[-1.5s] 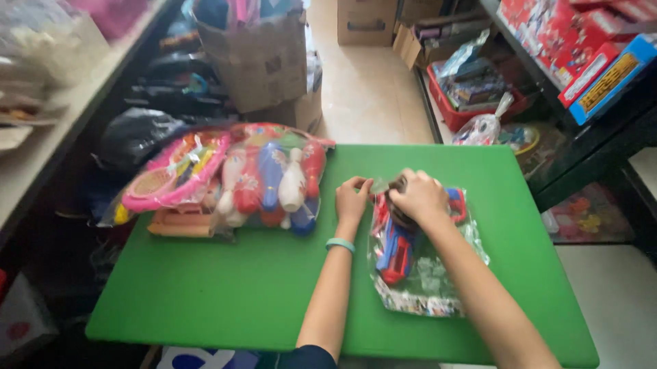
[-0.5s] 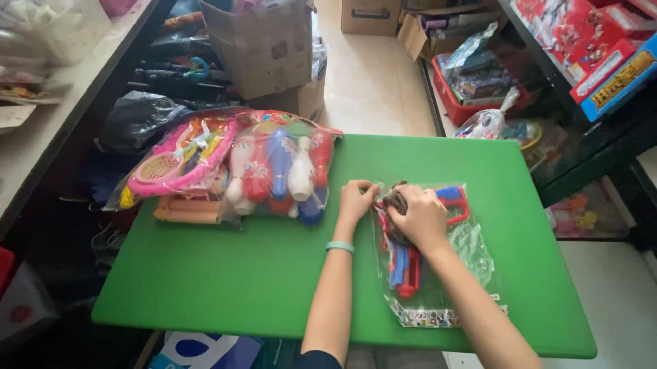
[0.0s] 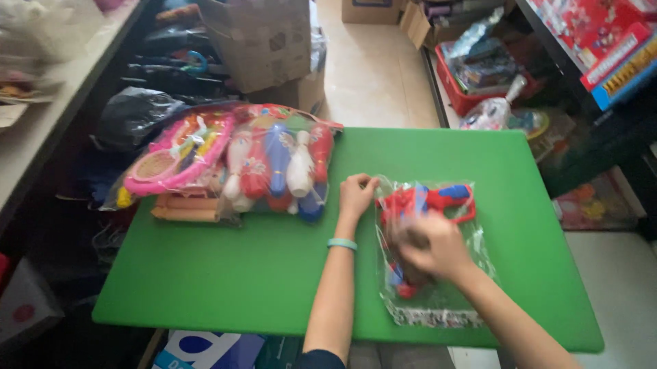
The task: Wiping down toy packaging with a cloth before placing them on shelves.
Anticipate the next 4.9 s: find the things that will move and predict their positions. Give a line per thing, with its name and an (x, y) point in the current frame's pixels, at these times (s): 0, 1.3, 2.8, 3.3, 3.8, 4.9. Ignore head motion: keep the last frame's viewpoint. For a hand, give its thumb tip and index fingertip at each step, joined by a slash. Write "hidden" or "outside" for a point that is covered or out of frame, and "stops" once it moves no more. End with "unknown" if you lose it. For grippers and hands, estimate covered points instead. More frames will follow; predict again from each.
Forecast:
bagged red and blue toy gun: (429, 241) (434, 235) (421, 242) (420, 246) (428, 245) (473, 190)
brown cloth: (409, 249) (387, 234) (408, 273) (439, 213) (483, 238) (547, 248)
left hand: (377, 178)/(372, 180) (381, 181)/(372, 185) (379, 179)/(370, 184) (402, 197)/(373, 180) (409, 200)/(371, 185) (444, 206)/(458, 184)
right hand: (399, 245)/(398, 227) (383, 236)/(386, 220) (398, 278)/(405, 260) (431, 221)/(433, 205) (483, 220)/(495, 213) (549, 229)/(555, 224)

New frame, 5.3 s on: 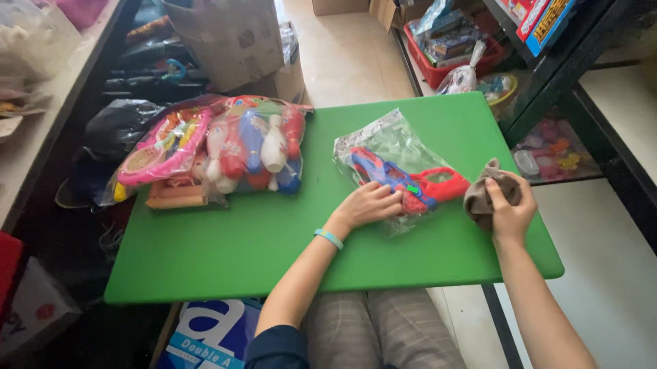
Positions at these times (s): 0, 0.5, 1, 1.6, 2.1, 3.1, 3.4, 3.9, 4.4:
bagged red and blue toy gun: (397, 174) (392, 165) (392, 177) (384, 175) (390, 163) (396, 164) (405, 171) (415, 179) (411, 177)
brown cloth: (486, 195) (382, 202) (446, 195) (424, 187) (395, 194) (369, 145) (387, 162) (374, 157) (383, 140)
left hand: (390, 207)/(396, 204) (367, 198)/(372, 171) (381, 197)/(376, 175) (388, 203)/(371, 166) (384, 202)/(371, 185) (377, 198)/(373, 190) (379, 200)/(376, 193) (379, 206)/(376, 197) (379, 206)/(376, 197)
right hand: (491, 181)/(501, 175) (384, 192)/(380, 176) (446, 195)/(446, 184) (425, 194)/(420, 178) (391, 194)/(385, 181) (370, 134)/(383, 130) (393, 151)/(410, 147) (385, 157)/(381, 145) (388, 129)/(400, 121)

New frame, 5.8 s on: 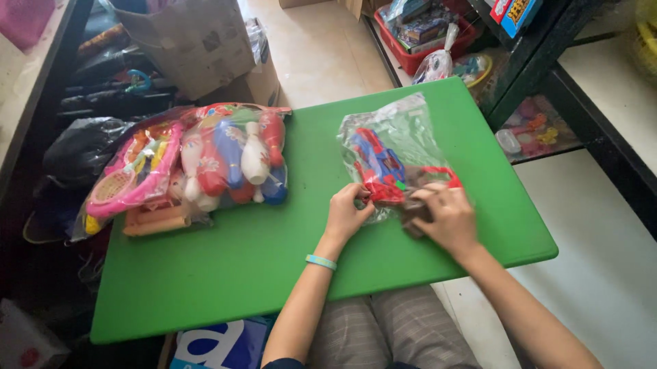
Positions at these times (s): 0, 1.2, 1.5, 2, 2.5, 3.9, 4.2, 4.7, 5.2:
bagged red and blue toy gun: (395, 159) (390, 169) (435, 152) outside outside outside hidden hidden hidden
brown cloth: (417, 205) (517, 197) stops
bagged toy bowling set: (234, 157) (234, 157) (234, 157) (234, 157) (234, 157) (234, 157) (234, 157) (249, 161) (324, 168)
left hand: (370, 201)/(366, 192) (351, 189)/(345, 177) (382, 188)/(375, 167) outside/(646, 173) outside (558, 208)/(553, 171) (330, 191)/(330, 197) (240, 204)/(200, 207) (305, 224)/(288, 215)
right hand: (416, 220)/(418, 194) (444, 198)/(439, 200) (509, 211)/(497, 197) outside outside (597, 229)/(599, 218) (382, 184)/(381, 191) (285, 194)/(306, 156) (373, 203)/(389, 163)

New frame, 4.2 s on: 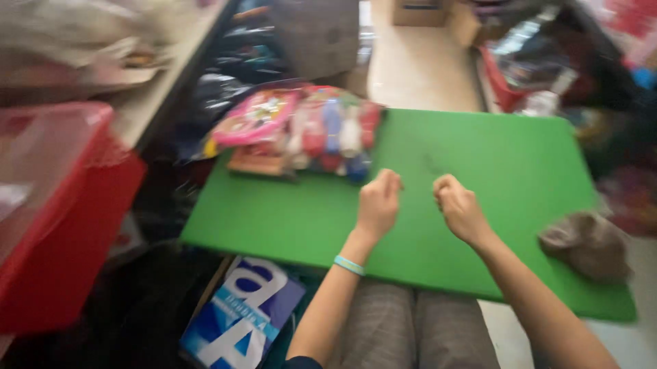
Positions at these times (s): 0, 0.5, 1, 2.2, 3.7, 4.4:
brown cloth: (585, 246) (585, 246) (585, 246) (352, 133) (443, 125) (380, 195)
bagged toy bowling set: (334, 133) (327, 139) (393, 160) (425, 190) (422, 200) (417, 193)
left hand: (398, 177)/(395, 184) (309, 175)/(277, 167) (364, 205)/(350, 194) (356, 153)/(359, 155) stops
right hand: (446, 186)/(443, 193) (349, 177)/(377, 150) (429, 208)/(453, 176) (369, 147)/(354, 137) (455, 135)/(446, 124) (392, 219)/(384, 204)

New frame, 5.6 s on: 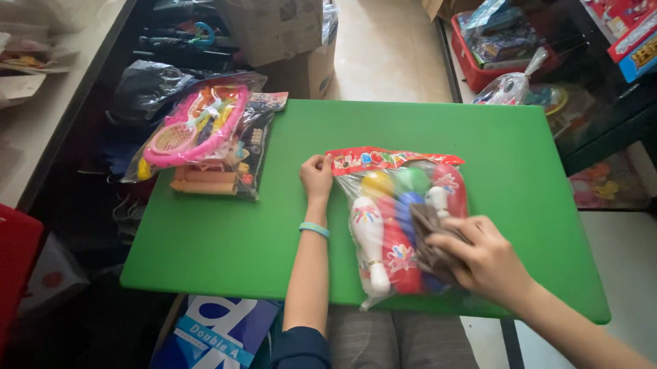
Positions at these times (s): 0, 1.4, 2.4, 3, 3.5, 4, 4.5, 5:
brown cloth: (433, 244) (422, 179) (457, 217) (447, 263) (410, 272) (499, 236) (515, 219) (562, 190)
bagged toy bowling set: (406, 225) (401, 230) (400, 203) (413, 203) (415, 200) (411, 198) (410, 191) (449, 171)
left hand: (329, 154)/(328, 161) (329, 157)/(326, 165) (321, 155)/(321, 165) (322, 157)/(322, 167) (324, 157)/(322, 166) (325, 155)/(323, 164) (379, 189)/(341, 163) (420, 208)/(388, 179)
right hand: (445, 255)/(433, 238) (423, 185)/(419, 161) (467, 224)/(449, 202) (444, 282)/(451, 262) (412, 288)/(419, 275) (500, 243)/(508, 219) (535, 191)/(527, 189) (594, 154)/(577, 140)

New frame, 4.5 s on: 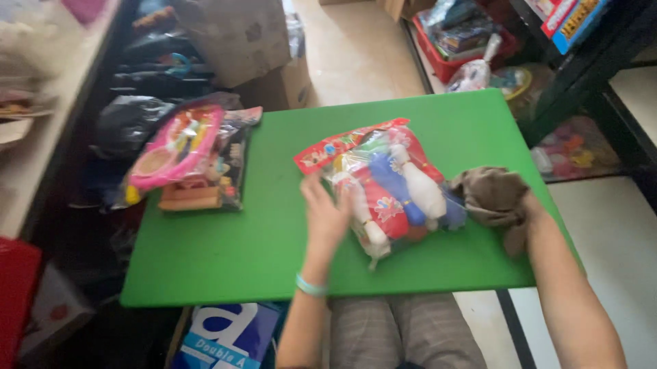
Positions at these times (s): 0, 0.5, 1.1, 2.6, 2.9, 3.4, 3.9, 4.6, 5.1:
brown cloth: (493, 200) (515, 164) (458, 226) (307, 164) (321, 157) (371, 127) (408, 134) (312, 173) (379, 241)
bagged toy bowling set: (385, 188) (410, 163) (402, 172) (385, 192) (381, 195) (388, 197) (396, 199) (389, 206) (389, 198)
left hand: (349, 188)/(311, 170) (389, 200)/(358, 178) (336, 174)/(335, 166) (295, 162)/(297, 171) (289, 160)/(295, 172) (291, 159)/(295, 172) (291, 160)/(296, 171) stops
right hand: (505, 171)/(499, 170) (534, 127)/(520, 118) (451, 228)/(446, 187) (319, 171)/(300, 163) (327, 162)/(315, 160) (367, 128)/(369, 120) (402, 136)/(393, 122) (318, 188)/(311, 169) (389, 266)/(366, 251)

